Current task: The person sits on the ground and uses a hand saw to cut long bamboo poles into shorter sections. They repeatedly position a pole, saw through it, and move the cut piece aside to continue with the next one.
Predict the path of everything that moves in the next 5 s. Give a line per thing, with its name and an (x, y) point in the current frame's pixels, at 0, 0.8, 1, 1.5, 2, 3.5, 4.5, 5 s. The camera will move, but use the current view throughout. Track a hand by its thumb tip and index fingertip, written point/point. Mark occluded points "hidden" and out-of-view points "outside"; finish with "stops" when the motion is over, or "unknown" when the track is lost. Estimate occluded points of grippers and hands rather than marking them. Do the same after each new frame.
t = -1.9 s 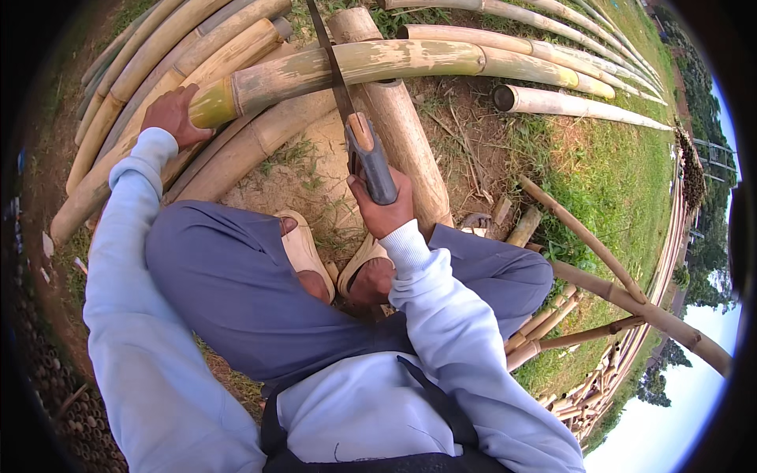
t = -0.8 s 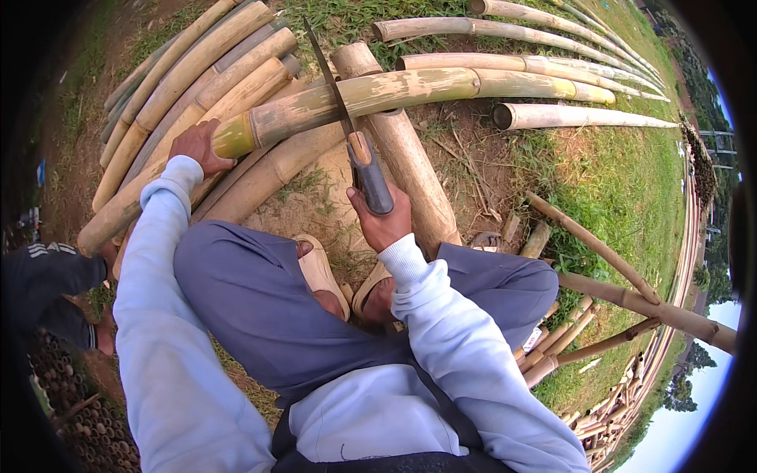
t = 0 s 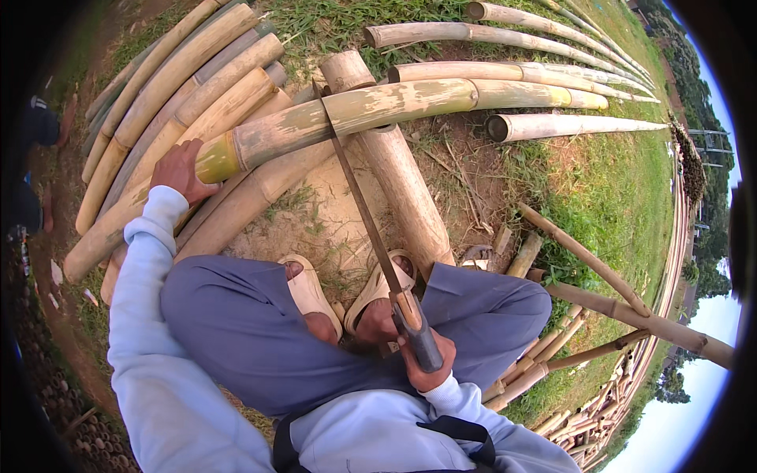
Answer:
hand saw: (381, 251) (354, 152) (361, 193) (366, 203) (351, 137) (389, 265) (356, 176) (353, 146)
thick bamboo section with yellow-green band: (211, 162) (220, 153) (213, 152) (215, 152) (222, 151) (213, 157) (218, 155) (219, 152)
right hand: (392, 328)/(396, 305) (361, 230)/(369, 226) (367, 262)/(374, 253) (371, 271)/(377, 259) (360, 212)/(368, 211) (406, 343)/(409, 329) (364, 245)/(372, 238) (363, 224)/(372, 216)

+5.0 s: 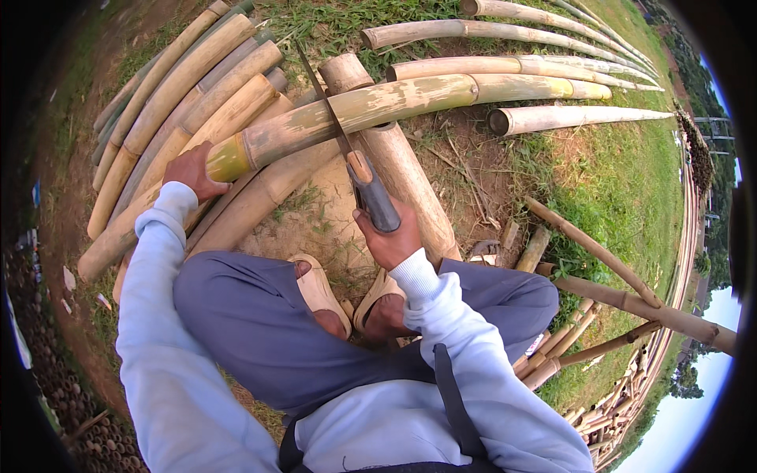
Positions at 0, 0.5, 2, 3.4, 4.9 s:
hand saw: (348, 149) (374, 211) (371, 219) (408, 242) (369, 176)
long green scraped bamboo pole: (452, 91) (450, 90) (451, 92) (470, 109) (456, 105)
thick bamboo section with yellow-green band: (221, 162) (219, 160) (223, 163) (230, 193) (220, 189)
left hand: (221, 186)/(209, 150) (221, 184)/(207, 148) (226, 186)/(211, 149) (231, 217)/(219, 179) (222, 215)/(209, 179)
right hand: (362, 224)/(370, 216) (391, 288)/(395, 274) (384, 289)/(389, 278) (428, 318)/(434, 305) (385, 253)/(388, 247)

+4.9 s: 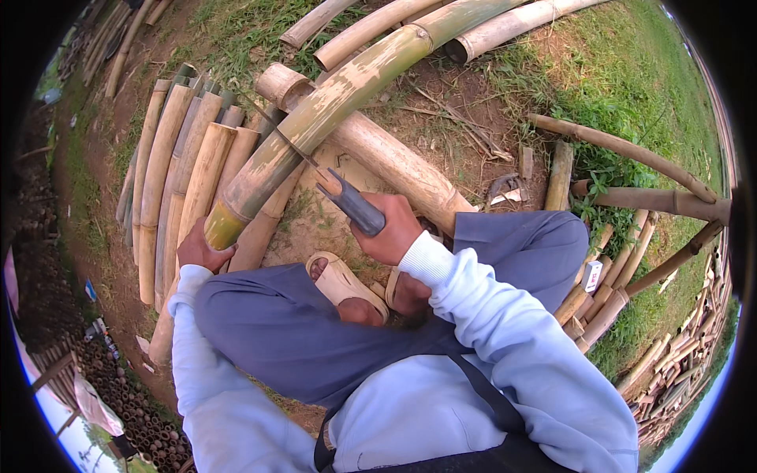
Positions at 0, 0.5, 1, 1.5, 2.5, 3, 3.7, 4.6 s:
hand saw: (313, 166) (333, 189) (378, 227) (386, 224) (297, 148) (299, 144) (304, 145) (366, 214)
long green scraped bamboo pole: (396, 53) (396, 45) (364, 53) (343, 65) (384, 22) (412, 25) (418, 21) (350, 57)
thick bamboo section with yellow-green band: (221, 227) (219, 232) (225, 229) (230, 226) (230, 223) (233, 216) (232, 216) (228, 227)
right hand: (359, 230)/(361, 223) (380, 253)/(377, 241) (422, 288)/(419, 270) (426, 290)/(421, 267) (342, 208)/(352, 200) (340, 201)/(344, 195) (346, 201)/(354, 195) (416, 279)/(410, 264)

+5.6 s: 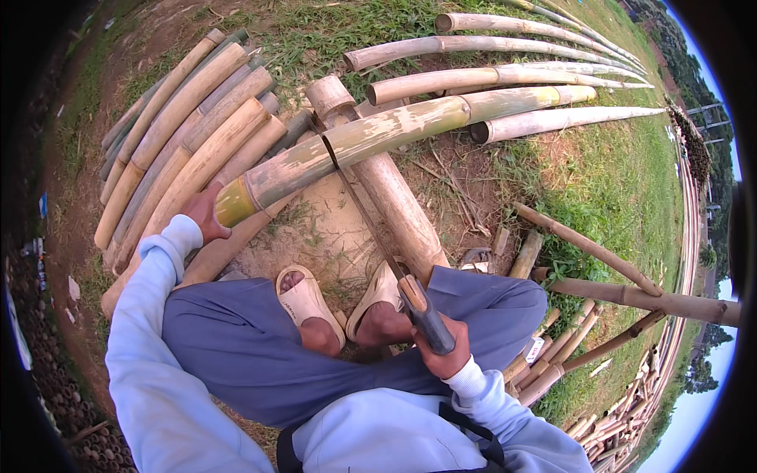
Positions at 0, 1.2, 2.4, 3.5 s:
hand saw: (388, 252) (383, 248) (423, 258) (355, 200)
thick bamboo section with yellow-green band: (231, 203) (229, 207) (234, 211) (237, 225)
left hand: (227, 231)/(224, 192) (226, 232)/(221, 196) (233, 241)/(228, 200) (242, 241)/(235, 199)
right hand: (412, 324)/(410, 307) (408, 318)/(410, 305) (451, 350)/(455, 336) (378, 268)/(381, 256)

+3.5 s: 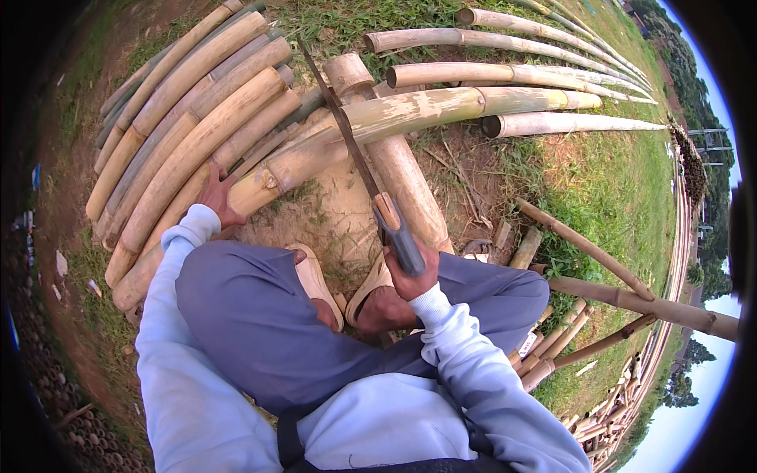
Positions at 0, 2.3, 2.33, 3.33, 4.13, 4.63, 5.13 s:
hand saw: (368, 180) (374, 199) (378, 201) (437, 236) (605, 244) (568, 291) (538, 250)
thick bamboo section with yellow-green band: (237, 201) (245, 215) (246, 215) (218, 224) (169, 116) (171, 108) (164, 118)
left hand: (241, 218)/(236, 174) (260, 231)/(247, 193) (259, 231)/(247, 192) (227, 239)/(212, 201) (183, 111)/(168, 94) (164, 141)/(146, 126) (259, 71)/(254, 42)
right hand: (387, 250)/(391, 238) (419, 285)/(420, 267) (419, 284)/(420, 266) (490, 322)/(489, 303) (584, 325)/(589, 318) (549, 333)/(552, 327) (492, 298)/(510, 283)

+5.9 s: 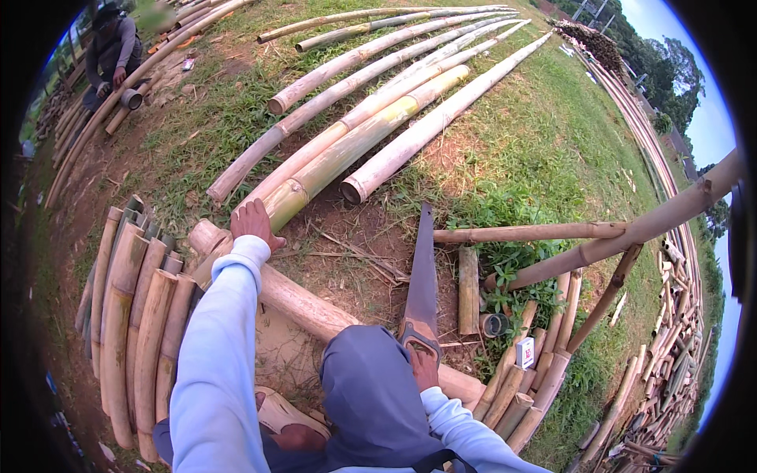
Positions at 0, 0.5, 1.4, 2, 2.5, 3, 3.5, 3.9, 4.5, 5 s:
hand saw: (421, 296) (417, 290) (421, 280) (415, 275) hidden hidden hidden hidden hidden hidden
long green scraped bamboo pole: (302, 187) (296, 191) (240, 280) (244, 305) (247, 330) (267, 367) (260, 358) (260, 344) (280, 325) (289, 315)
thin grey bamboo stick: (183, 346) (183, 346) (183, 346) (183, 346) (183, 346) (186, 393) (170, 414) (193, 415) (200, 417) (206, 423)
left hand: (275, 244)/(251, 207) (269, 246)/(249, 215) (168, 426)/(140, 402) (190, 436)/(161, 414) (204, 444)/(172, 424) (221, 444)/(190, 431) (221, 438)/(194, 424) (233, 436)/(208, 427) (232, 441)/(209, 434) (236, 438)/(215, 448)
right hand: (398, 369)/(404, 345) (402, 367)/(403, 344) (407, 348)/(406, 330) (413, 312)/(420, 300) (193, 310)/(190, 302) (214, 325)/(204, 311) (193, 332)/(182, 327) (254, 312)/(241, 299) (268, 306)/(252, 294) (264, 311)/(246, 302)

